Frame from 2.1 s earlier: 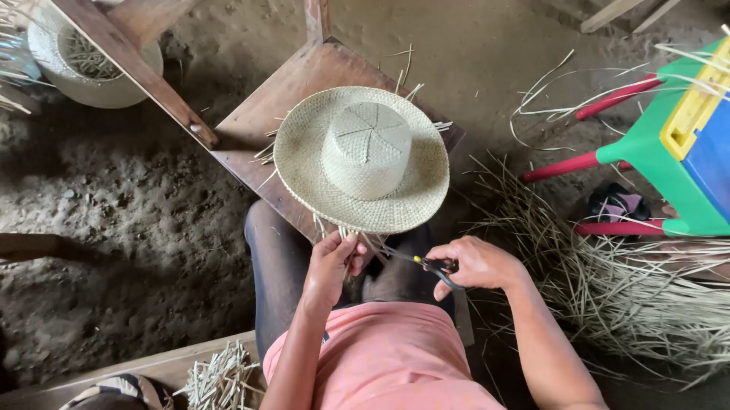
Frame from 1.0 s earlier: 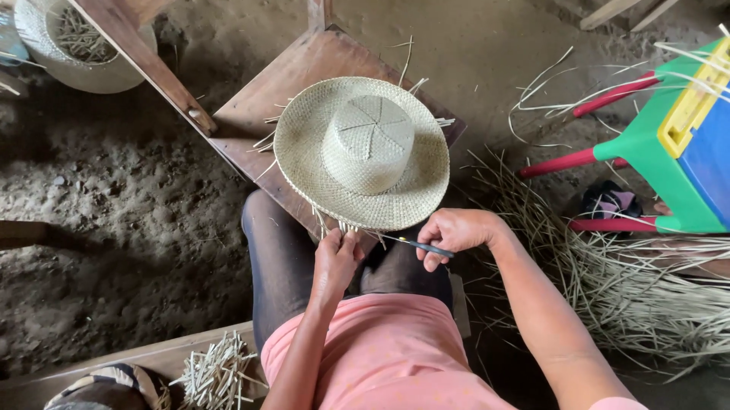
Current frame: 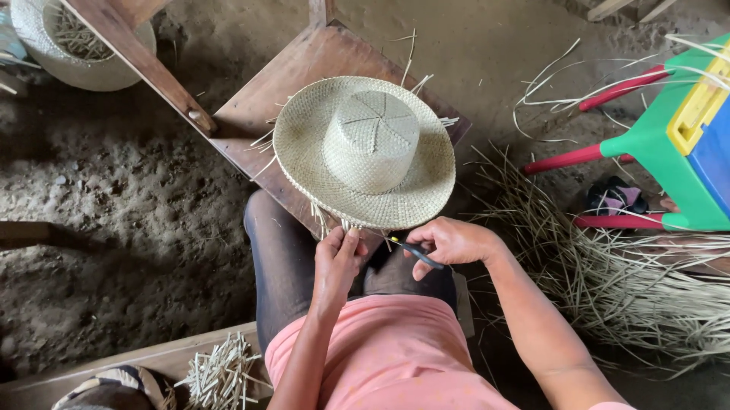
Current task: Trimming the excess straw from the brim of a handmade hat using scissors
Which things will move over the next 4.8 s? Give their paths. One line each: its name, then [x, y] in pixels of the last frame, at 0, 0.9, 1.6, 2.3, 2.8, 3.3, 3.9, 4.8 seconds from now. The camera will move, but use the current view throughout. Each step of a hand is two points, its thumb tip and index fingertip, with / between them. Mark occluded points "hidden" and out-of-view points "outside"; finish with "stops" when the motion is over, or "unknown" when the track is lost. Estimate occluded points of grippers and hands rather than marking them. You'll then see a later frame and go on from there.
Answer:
woven straw hat: [364, 150] [343, 150] [341, 151] [338, 154] stops
black-handled scissors: [403, 245] [398, 241] [389, 247] [390, 240] [382, 238] [379, 237] [384, 241] [387, 239]
left hand: [354, 231]/[364, 239] [338, 232]/[351, 238] [335, 238]/[341, 243] [331, 234]/[345, 249] [331, 233]/[346, 247] [335, 234]/[349, 245] stops
right hand: [411, 282]/[413, 262] [410, 275]/[401, 255] [403, 279]/[400, 258] [407, 272]/[398, 256] [394, 269]/[391, 253] [389, 270]/[388, 251] [396, 275]/[388, 257] [403, 273]/[395, 255]

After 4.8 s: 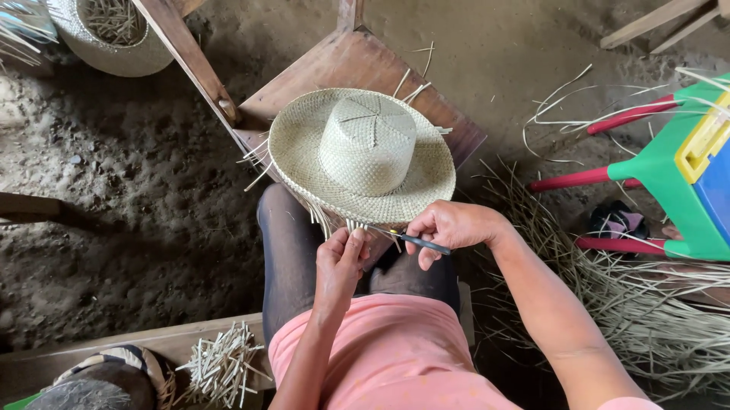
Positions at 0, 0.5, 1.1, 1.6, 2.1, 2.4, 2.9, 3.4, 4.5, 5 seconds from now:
left hand: [358, 230]/[370, 239] [360, 231]/[372, 240] [355, 229]/[371, 239] [354, 232]/[369, 241] [357, 229]/[367, 239] [361, 232]/[371, 242] [360, 233]/[369, 246] [360, 235]/[368, 250] [361, 237]/[367, 254] [362, 239]/[367, 255]

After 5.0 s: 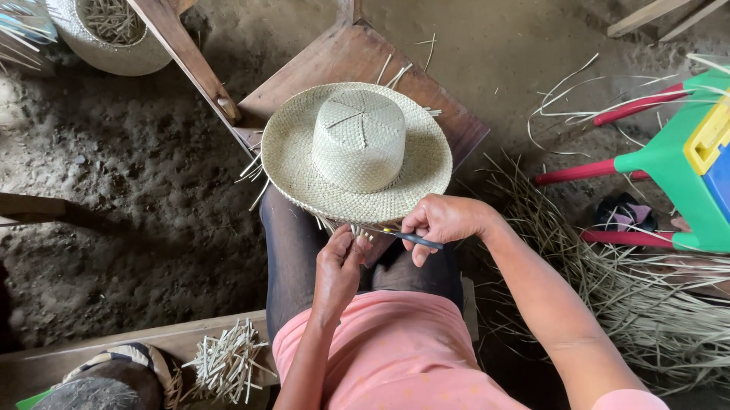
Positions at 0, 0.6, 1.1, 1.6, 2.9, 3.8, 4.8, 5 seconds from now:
black-handled scissors: [397, 233] [398, 232] [427, 196] [408, 221] [412, 219] [423, 257] [404, 243] [403, 243]
left hand: [362, 237]/[367, 253] [365, 237]/[369, 252] [360, 237]/[367, 251] [346, 238]/[351, 250] [373, 239]/[369, 235] [354, 238]/[359, 244] [362, 239]/[369, 248] [362, 239]/[371, 247]
right hand: [414, 267]/[408, 249] [418, 265]/[412, 248] [419, 239]/[418, 206] [405, 236]/[412, 217] [397, 232]/[409, 218] [442, 294]/[439, 270] [417, 277]/[415, 254] [415, 278]/[414, 254]

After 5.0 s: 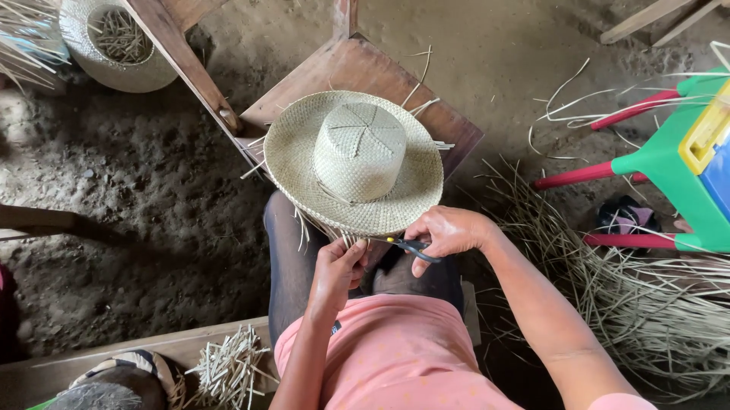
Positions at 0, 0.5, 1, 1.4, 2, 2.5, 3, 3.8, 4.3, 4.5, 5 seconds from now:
woven straw hat: [354, 161] [353, 161] [353, 159] [353, 157] [349, 157] [349, 157] [354, 151] [370, 152] stops
black-handled scissors: [401, 244] [400, 243] [398, 240] [393, 239] [380, 237] [392, 237] [432, 216] [393, 216] [402, 228] [417, 256] [395, 245]
small bunch of straw ends: [351, 239] [351, 239] [350, 237] [353, 239] [345, 239] [343, 244] [335, 195] hidden hidden hidden hidden
left hand: [361, 241]/[370, 248] [361, 241]/[369, 247] [356, 240]/[368, 247] [356, 240]/[367, 253] [348, 241]/[359, 254] [339, 240]/[350, 254] [336, 210]/[333, 212] [345, 215]/[361, 229] [350, 233]/[357, 241] [347, 235]/[355, 239] [348, 236]/[358, 245]
right hand: [414, 277]/[413, 254] [414, 277]/[412, 256] [413, 274]/[409, 254] [407, 270]/[403, 255] [390, 265]/[394, 253] [402, 266]/[408, 253] [421, 247]/[422, 227] [389, 231]/[395, 217] [406, 263]/[405, 221] [431, 294]/[435, 272] [406, 276]/[417, 261]

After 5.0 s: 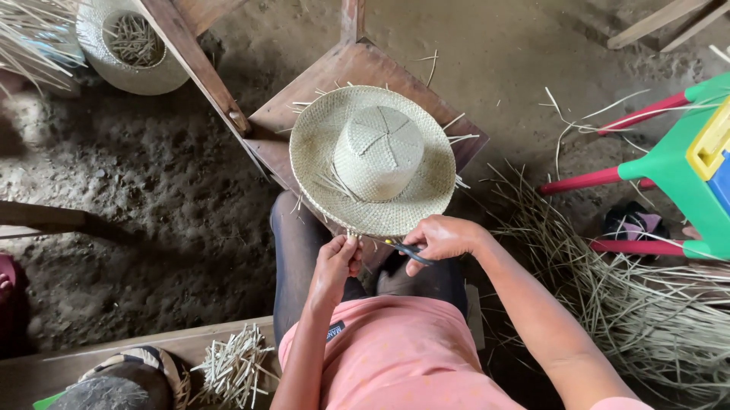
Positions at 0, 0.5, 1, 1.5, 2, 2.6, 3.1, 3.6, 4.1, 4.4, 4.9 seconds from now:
black-handled scissors: [399, 246] [392, 248] [393, 248] [393, 247] [389, 246] [397, 251] [422, 244] [404, 226] [402, 223] [418, 253] [411, 256]
left hand: [352, 236]/[362, 245] [355, 238]/[363, 247] [357, 240]/[365, 250] [357, 240]/[364, 250] [355, 239]/[361, 249] [328, 240]/[332, 244] [318, 214]/[315, 216] [347, 219]/[351, 230] [370, 241]/[370, 240] [357, 237]/[362, 243] [353, 240]/[361, 249]
right hand: [409, 277]/[420, 262] [402, 280]/[415, 263] [403, 278]/[412, 262] [403, 281]/[414, 262] [398, 279]/[405, 264] [409, 281]/[409, 267] [433, 278]/[428, 258] [410, 239]/[412, 218] [405, 238]/[409, 221] [429, 294]/[425, 261] [424, 288]/[430, 272]

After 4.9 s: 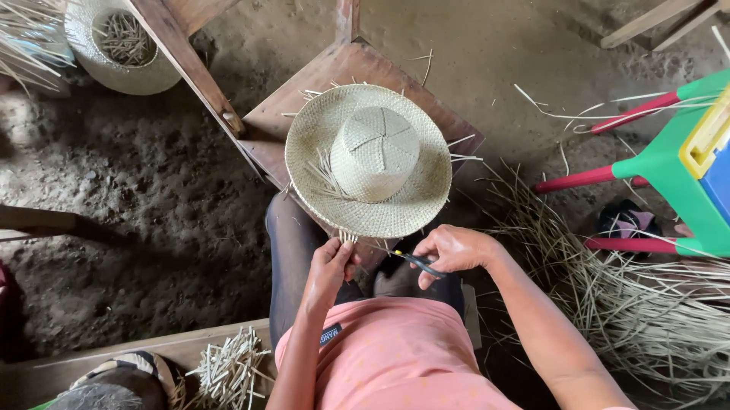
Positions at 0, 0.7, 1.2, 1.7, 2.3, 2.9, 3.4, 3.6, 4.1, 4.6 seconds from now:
black-handled scissors: [407, 257] [401, 254] [392, 250] [387, 247] [408, 253] [404, 253] [396, 253] [398, 250] [394, 247] [389, 249]
left hand: [348, 242]/[356, 251] [350, 240]/[359, 251] [351, 242]/[361, 252] [352, 243]/[362, 253] [349, 242]/[358, 248] [348, 242]/[357, 246] [346, 243]/[355, 244] [345, 241]/[351, 233] stops
right hand: [420, 290]/[426, 273] [411, 286]/[409, 274] [400, 281]/[399, 269] [396, 278]/[403, 266] [418, 285]/[420, 274] [415, 287]/[421, 272] [404, 285]/[418, 264] [408, 282]/[410, 265] [406, 283]/[414, 259] [397, 282]/[404, 263]

